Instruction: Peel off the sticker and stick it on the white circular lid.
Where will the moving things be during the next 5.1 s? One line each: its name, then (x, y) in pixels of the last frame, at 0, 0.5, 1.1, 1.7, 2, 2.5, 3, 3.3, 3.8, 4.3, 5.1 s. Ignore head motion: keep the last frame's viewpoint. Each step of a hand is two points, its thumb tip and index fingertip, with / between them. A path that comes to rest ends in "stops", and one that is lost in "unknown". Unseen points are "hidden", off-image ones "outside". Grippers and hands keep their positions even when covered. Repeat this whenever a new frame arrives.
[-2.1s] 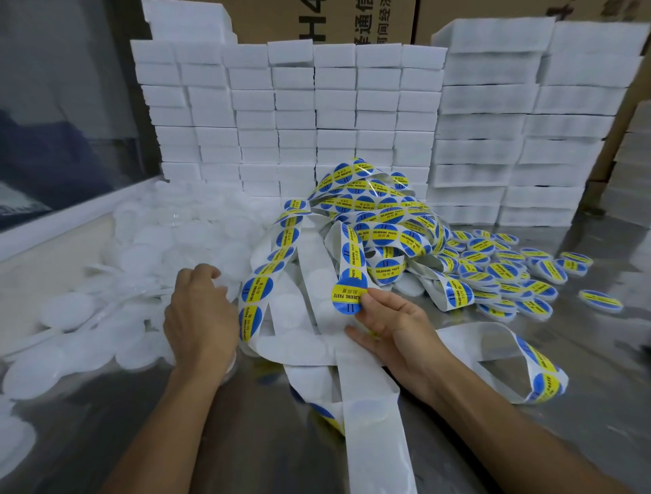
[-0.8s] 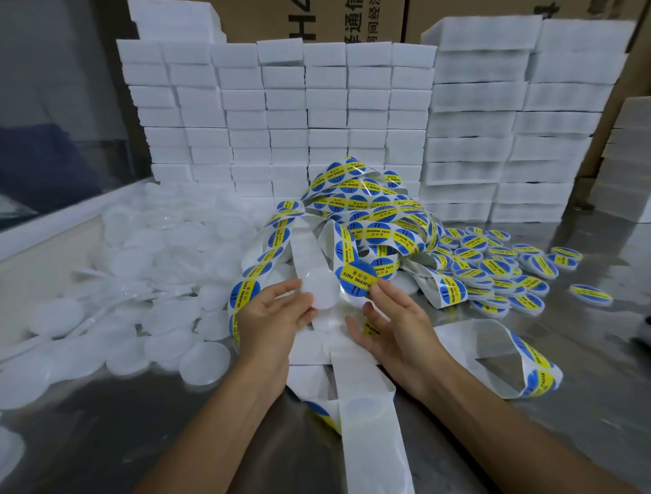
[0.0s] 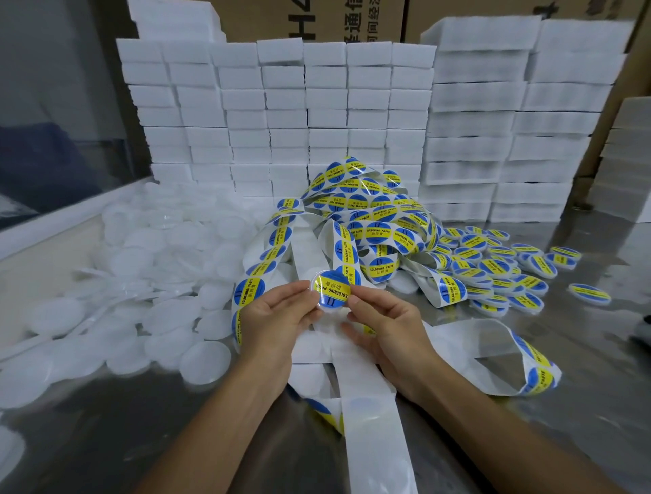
blue and yellow round sticker: (332, 289) (334, 289) (343, 297) (349, 307) (355, 305) (344, 308) (343, 305) (444, 231) hidden hidden hidden
white circular lid: (330, 291) (331, 289) (342, 297) (347, 307) (353, 306) (343, 308) (343, 307) (444, 232) hidden hidden hidden
blue and yellow round sticker: hidden hidden (346, 268) (346, 268) (346, 268) (346, 268) (346, 268) (341, 293) (335, 290) (326, 268) (368, 243)
blue and yellow round sticker: hidden hidden hidden hidden hidden hidden hidden (337, 266) (333, 259) (332, 245) (336, 246)
long sticker backing strip: (362, 382) (362, 382) (362, 382) (362, 382) (362, 382) (362, 382) (378, 385) (352, 359) (345, 358) stops
left hand: (318, 294)/(309, 284) (325, 299)/(316, 284) (325, 298)/(327, 280) (338, 313)/(335, 293) (346, 315)/(346, 295) (322, 303)/(329, 288) (347, 321)/(344, 310) (342, 307)/(324, 305) (321, 299)/(330, 298) (327, 297)/(338, 291) (319, 304)/(324, 302)
right hand: (345, 302)/(343, 291) (339, 306)/(343, 283) (332, 315)/(350, 286) (352, 294)/(354, 294) (344, 289)/(355, 298) (341, 307)/(344, 290) (355, 289)/(354, 285) (449, 239)/(449, 225) (452, 253)/(461, 246) (332, 301)/(327, 289) (382, 259)/(379, 255)

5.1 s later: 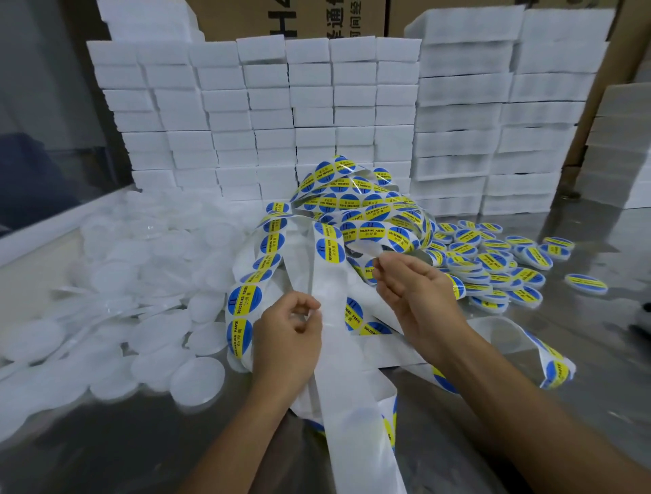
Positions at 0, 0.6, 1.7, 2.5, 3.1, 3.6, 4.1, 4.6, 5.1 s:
blue and yellow round sticker: (365, 247) (330, 292) (344, 283) (350, 271) (339, 281) (325, 285) (322, 289) (323, 289) (329, 282)
white circular lid: hidden hidden hidden (311, 285) (314, 288) (319, 288) (318, 289) (320, 290) (324, 283)
blue and yellow round sticker: (330, 250) (343, 271) stops
long sticker backing strip: (341, 367) (369, 385) stops
left hand: (316, 311)/(320, 309) (258, 291)/(263, 277) (223, 326)/(203, 328) (302, 286)/(304, 271) (301, 292)/(295, 286) (306, 292)/(301, 286) (307, 292)/(300, 287) (312, 295)/(302, 289) (326, 299)/(317, 290)
right hand: (379, 261)/(375, 257) (339, 298)/(339, 287) (348, 292)/(357, 287) (352, 282)/(359, 278) (350, 286)/(346, 282) (342, 291)/(334, 290) (339, 294)/(332, 292) (335, 301)/(332, 288) (328, 300)/(335, 267)

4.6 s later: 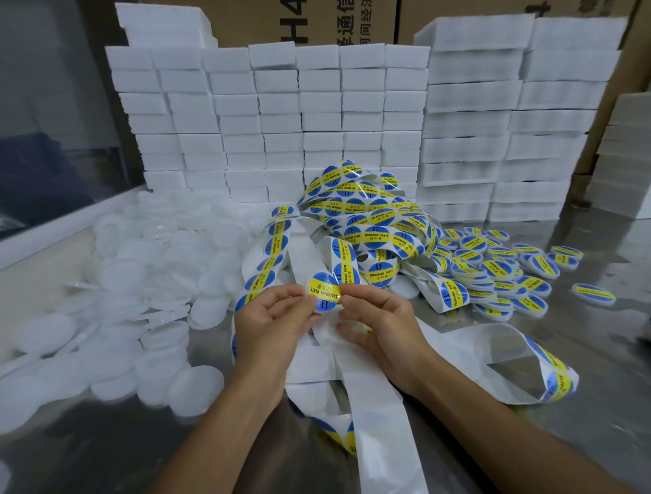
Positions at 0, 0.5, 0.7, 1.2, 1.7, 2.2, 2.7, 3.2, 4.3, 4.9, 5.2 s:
blue and yellow round sticker: (324, 291) (329, 284) (336, 296) (351, 309) (334, 307) (351, 301) hidden hidden hidden hidden hidden
white circular lid: (322, 292) (327, 285) (335, 296) (348, 309) (333, 307) (350, 303) hidden hidden hidden hidden hidden
blue and yellow round sticker: (346, 274) (346, 274) (346, 274) (346, 274) (346, 274) (346, 274) (351, 291) (347, 285) (378, 264) (335, 295) (337, 295)
blue and yellow round sticker: hidden hidden hidden hidden hidden (341, 254) (345, 259) (340, 255) (342, 260) (349, 272) (349, 272)
long sticker backing strip: (370, 389) (370, 389) (370, 389) (370, 389) (370, 389) (368, 385) (365, 378) (358, 375) (348, 371) (371, 388) (371, 388)
left hand: (315, 297)/(305, 291) (328, 301)/(320, 293) (331, 304)/(327, 283) (357, 321)/(349, 292) (323, 308)/(326, 295) (348, 328)/(345, 324) (339, 327)/(331, 313) (331, 318)/(341, 310) (330, 317)/(322, 316) (320, 301)/(313, 310) (257, 356)/(223, 310)
right hand: (338, 304)/(334, 291) (331, 302)/(339, 270) (346, 291)/(340, 280) (351, 286)/(340, 315) (339, 300)/(337, 303) (354, 280)/(357, 283) (474, 261)/(495, 256) (382, 275)/(377, 266) (394, 263)/(390, 263) (342, 306)/(338, 295) (346, 299)/(344, 294)

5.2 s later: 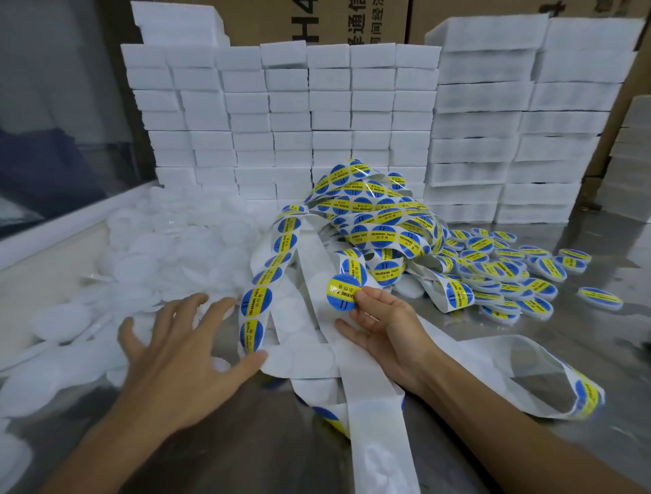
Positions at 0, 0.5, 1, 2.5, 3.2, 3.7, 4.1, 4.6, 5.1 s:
blue and yellow round sticker: (344, 292) (345, 294) (345, 290) (363, 269) (336, 291) (335, 292) (338, 287) (344, 285) (354, 292)
white circular lid: hidden hidden (193, 266) (328, 296) (332, 293) (332, 293) (334, 288) (342, 286) (351, 293)
left hand: (264, 350)/(232, 304) (230, 312)/(219, 294) (180, 255)/(182, 259) (319, 298)/(310, 291) (323, 297)/(317, 285) (323, 294)/(315, 285) (333, 302)/(326, 290) (329, 293)/(331, 277) (342, 301)/(347, 296)
right hand: (351, 297)/(350, 292) (351, 296)/(349, 294) (351, 295)/(353, 293) (372, 280)/(369, 276) (354, 292)/(346, 290) (352, 294)/(344, 292) (340, 308)/(339, 283) (335, 304)/(354, 270) (347, 293)/(348, 289)

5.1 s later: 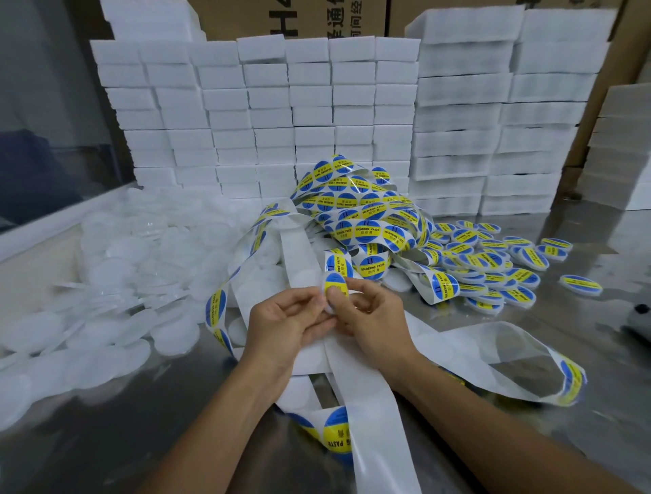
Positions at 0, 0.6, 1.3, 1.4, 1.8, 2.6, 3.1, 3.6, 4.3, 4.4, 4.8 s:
blue and yellow round sticker: (336, 288) (345, 307) (326, 306) (325, 304) (337, 296) hidden hidden hidden hidden hidden hidden
white circular lid: (334, 289) (343, 307) (325, 307) (324, 305) (336, 297) hidden hidden hidden hidden hidden hidden
blue and yellow round sticker: (338, 265) (338, 265) (338, 265) (338, 265) (338, 265) (328, 269) (327, 270) (370, 258) (336, 292) stops
long sticker backing strip: (364, 385) (364, 385) (364, 385) (364, 385) (363, 378) (338, 362) (341, 368) (341, 366) (354, 376) stops
left hand: (325, 298)/(329, 293) (332, 311)/(335, 312) (302, 294)/(312, 298) (300, 291)/(312, 295) (337, 317)/(336, 310) (320, 312)/(319, 295) (326, 308)/(338, 301) (322, 313)/(339, 289) (326, 313)/(324, 311) (296, 302)/(296, 302) (200, 319)/(161, 301)
right hand: (330, 289)/(331, 285) (342, 277)/(348, 305) (331, 304)/(326, 290) (326, 308)/(324, 283) (339, 289)/(332, 283) (465, 261)/(459, 252) (329, 303)/(326, 286) (382, 257)/(378, 262) (352, 285)/(340, 288) (340, 294)/(336, 286) (341, 299)/(336, 285)

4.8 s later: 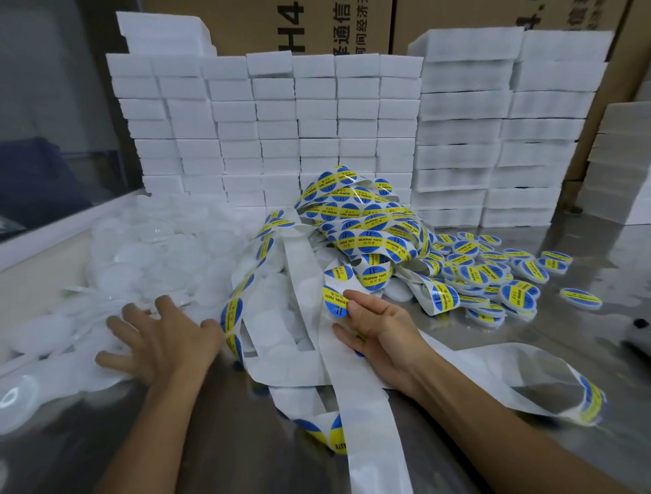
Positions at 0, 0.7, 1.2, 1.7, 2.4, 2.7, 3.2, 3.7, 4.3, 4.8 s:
blue and yellow round sticker: (336, 301) (334, 303) (348, 295) (328, 295) (323, 300) (328, 299) (325, 289) (331, 292) (335, 300) (346, 303)
white circular lid: hidden hidden (300, 289) (320, 299) (321, 301) (325, 299) (324, 290) (330, 293) (333, 302) (343, 306)
left hand: (205, 325)/(167, 307) (193, 298)/(188, 298) (286, 290)/(283, 281) (309, 304)/(304, 295) (309, 303)/(303, 297) (317, 309)/(313, 298) (314, 303)/(308, 294) (323, 306)/(318, 298) (339, 320)/(331, 314) (335, 325)/(330, 323)
right hand: (344, 308)/(339, 295) (345, 303)/(336, 298) (353, 294)/(343, 290) (343, 300)/(334, 294) (338, 304)/(331, 297) (333, 306)/(333, 297) (329, 303)/(336, 279) (326, 304)/(336, 278) (335, 301)/(327, 299) (332, 293)/(339, 316)

